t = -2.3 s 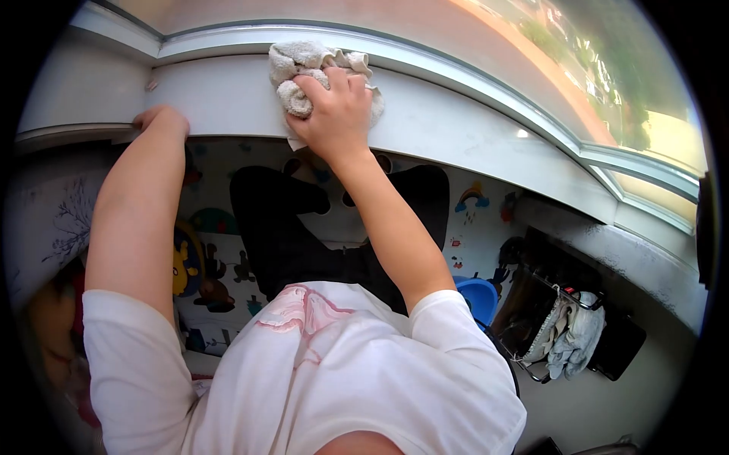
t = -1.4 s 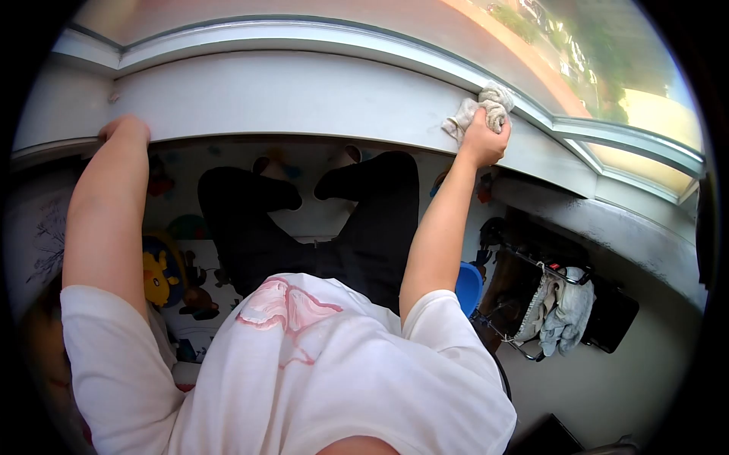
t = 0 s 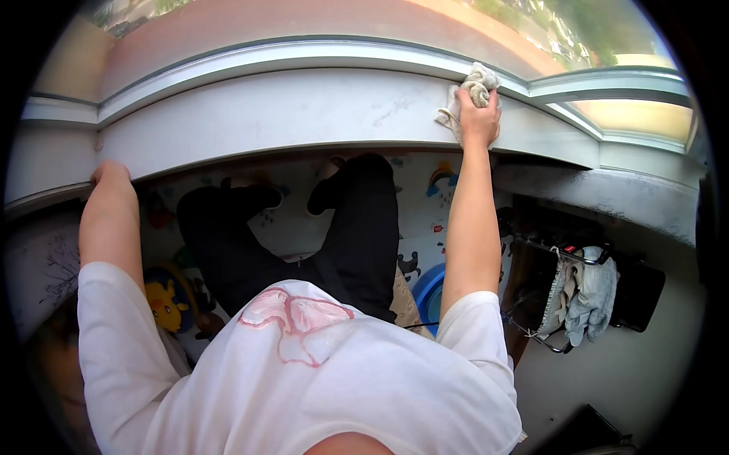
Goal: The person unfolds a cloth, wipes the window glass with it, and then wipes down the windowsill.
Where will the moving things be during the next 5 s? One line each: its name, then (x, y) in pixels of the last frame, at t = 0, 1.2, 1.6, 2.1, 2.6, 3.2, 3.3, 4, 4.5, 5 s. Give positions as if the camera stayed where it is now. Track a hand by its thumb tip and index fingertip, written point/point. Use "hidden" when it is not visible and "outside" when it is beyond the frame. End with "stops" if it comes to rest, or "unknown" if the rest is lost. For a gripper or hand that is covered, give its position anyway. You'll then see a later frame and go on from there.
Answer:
off-white cleaning cloth: (469, 93) (375, 81) (412, 82) (410, 94) (400, 98) (405, 102) (400, 101) (396, 102) stops
right hand: (457, 90)/(494, 88) (359, 86)/(382, 60) (402, 77)/(429, 62) (427, 58)/(437, 71) (392, 61)/(421, 79) (392, 64)/(427, 77) (390, 64)/(424, 80) (388, 68)/(415, 79) (382, 70)/(407, 78) (379, 69)/(404, 76)

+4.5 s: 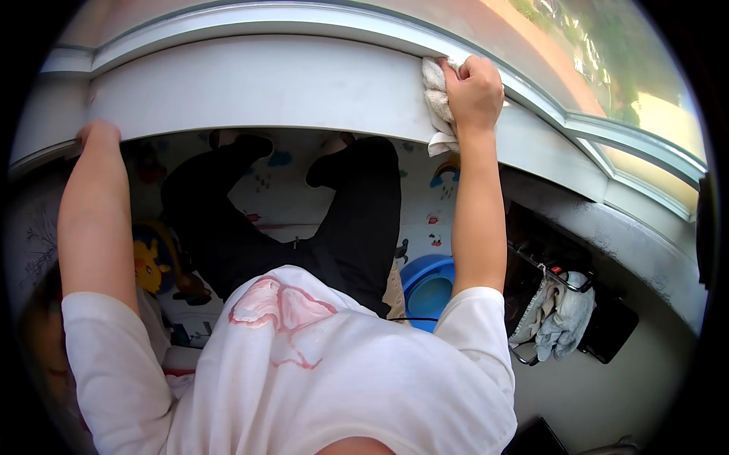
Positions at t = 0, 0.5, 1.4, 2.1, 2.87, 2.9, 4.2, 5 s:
off-white cleaning cloth: (439, 102) (439, 102) (439, 93) (408, 77) (313, 85) (316, 84) (228, 41) (213, 102)
right hand: (438, 65)/(464, 82) (435, 63)/(461, 79) (438, 66)/(448, 65) (379, 81)/(439, 62) (320, 134)/(337, 84) (325, 134)/(336, 85) (497, 27)/outside (392, 32)/(388, 9)

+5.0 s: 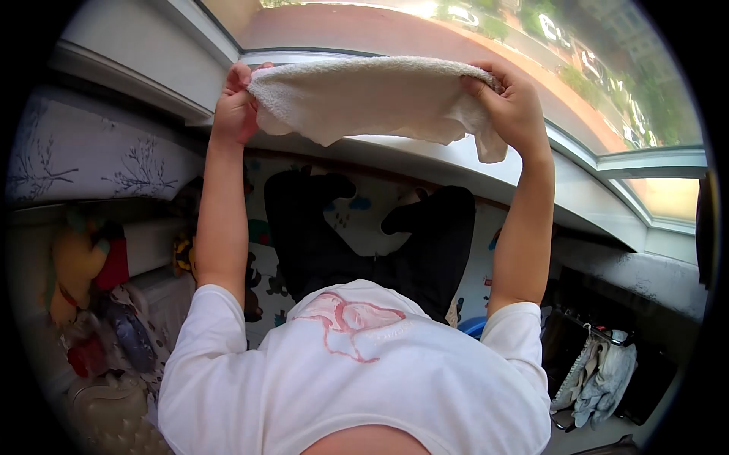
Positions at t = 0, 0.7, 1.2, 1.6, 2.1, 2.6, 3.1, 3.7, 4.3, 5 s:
off-white cleaning cloth: (374, 100) (376, 112) (387, 114) (384, 115) (379, 115) (464, 138) (435, 128) (417, 131) (439, 130) (387, 132)
left hand: (254, 79)/(242, 77) (324, 94)/(316, 71) (386, 129)/(375, 94) (377, 130)/(368, 94) (373, 129)/(362, 94) (467, 139)/(458, 109) (433, 122)/(416, 88) (428, 133)/(399, 100) (439, 126)/(431, 94) (385, 140)/(356, 105)
right hand: (466, 80)/(463, 70) (407, 105)/(417, 91) (393, 134)/(400, 105) (384, 139)/(389, 106) (379, 137)/(391, 104) (491, 149)/(520, 136) (447, 127)/(476, 112) (433, 139)/(452, 117) (452, 121)/(484, 117) (395, 148)/(405, 119)

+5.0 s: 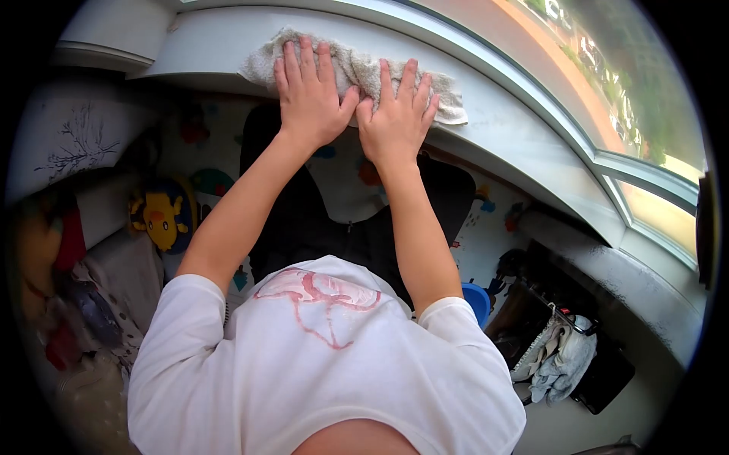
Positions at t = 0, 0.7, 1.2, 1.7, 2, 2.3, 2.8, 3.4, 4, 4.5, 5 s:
off-white cleaning cloth: (358, 80) (357, 64) (358, 66) (358, 73) (363, 70) (371, 76) (377, 72) (394, 77) (403, 83) (413, 84) (418, 96)
left hand: (355, 89)/(321, 44) (354, 66)/(328, 22) (343, 67)/(345, 35) (344, 90)/(346, 53) (355, 71)/(353, 36) (358, 92)/(359, 54) (371, 75)/(368, 36) unknown
right hand: (366, 99)/(383, 65) (366, 77)/(374, 45) (373, 70)/(376, 48) (377, 87)/(377, 67) (385, 69)/(386, 50) (389, 89)/(396, 68) (401, 75)/(409, 51) (416, 77)/(427, 56) (427, 77)/(437, 56) (440, 84)/(447, 65) (445, 105)/(452, 87)

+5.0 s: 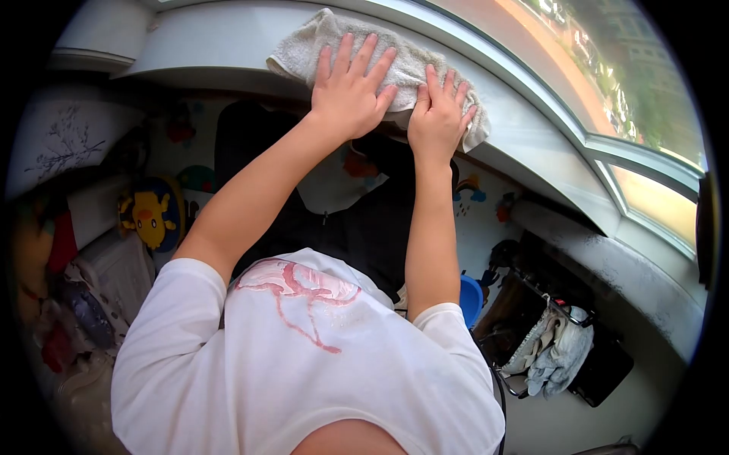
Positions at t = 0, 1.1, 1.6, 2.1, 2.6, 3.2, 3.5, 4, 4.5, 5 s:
off-white cleaning cloth: (392, 77) (410, 78) (425, 75) (434, 77) (436, 88) (441, 88) (452, 87) (455, 90) (445, 94) (440, 91)
left hand: (391, 86)/(391, 48) (405, 100)/(412, 60) (425, 92)/(429, 53) (438, 93)/(441, 55) (443, 108)/(450, 69) (451, 115)/(455, 74) (462, 108)/(465, 66) (471, 110)/(469, 65) (442, 118)/(444, 72) (433, 112)/(437, 68)
right hand: (421, 86)/(428, 67) (437, 100)/(448, 82) (455, 88)/(462, 72) (466, 88)/(472, 72) (467, 101)/(477, 83) (469, 107)/(483, 90) (481, 100)/(492, 81) (485, 96)/(496, 77) (457, 116)/(472, 94) (452, 111)/(466, 88)

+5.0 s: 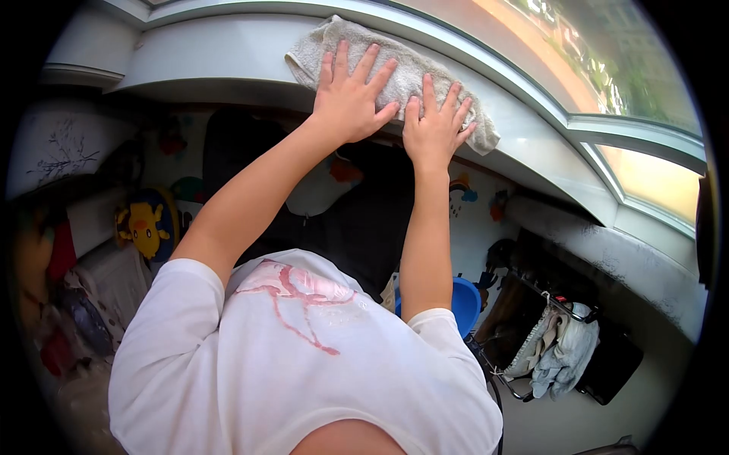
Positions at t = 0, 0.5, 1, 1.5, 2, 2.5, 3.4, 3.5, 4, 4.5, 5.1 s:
off-white cleaning cloth: (399, 82) (400, 75) (402, 73) (391, 83) (390, 77) (392, 74) (383, 76) (384, 75) (384, 74) (384, 73) (379, 70)
left hand: (392, 103)/(392, 60) (397, 86)/(397, 47) (400, 81)/(396, 40) (386, 99)/(391, 57) (385, 94)/(388, 53) (391, 88)/(390, 45) (376, 99)/(380, 58) (380, 88)/(384, 49) (372, 96)/(380, 58) unknown
right hand: (413, 100)/(427, 77) (414, 83)/(431, 61) (417, 78)/(432, 56) (407, 94)/(420, 70) (402, 91)/(417, 68) (410, 79)/(422, 57) (401, 94)/(410, 72) (406, 82)/(417, 60) (400, 91)/(416, 67) (398, 91)/(413, 67) (393, 85)/(414, 62)

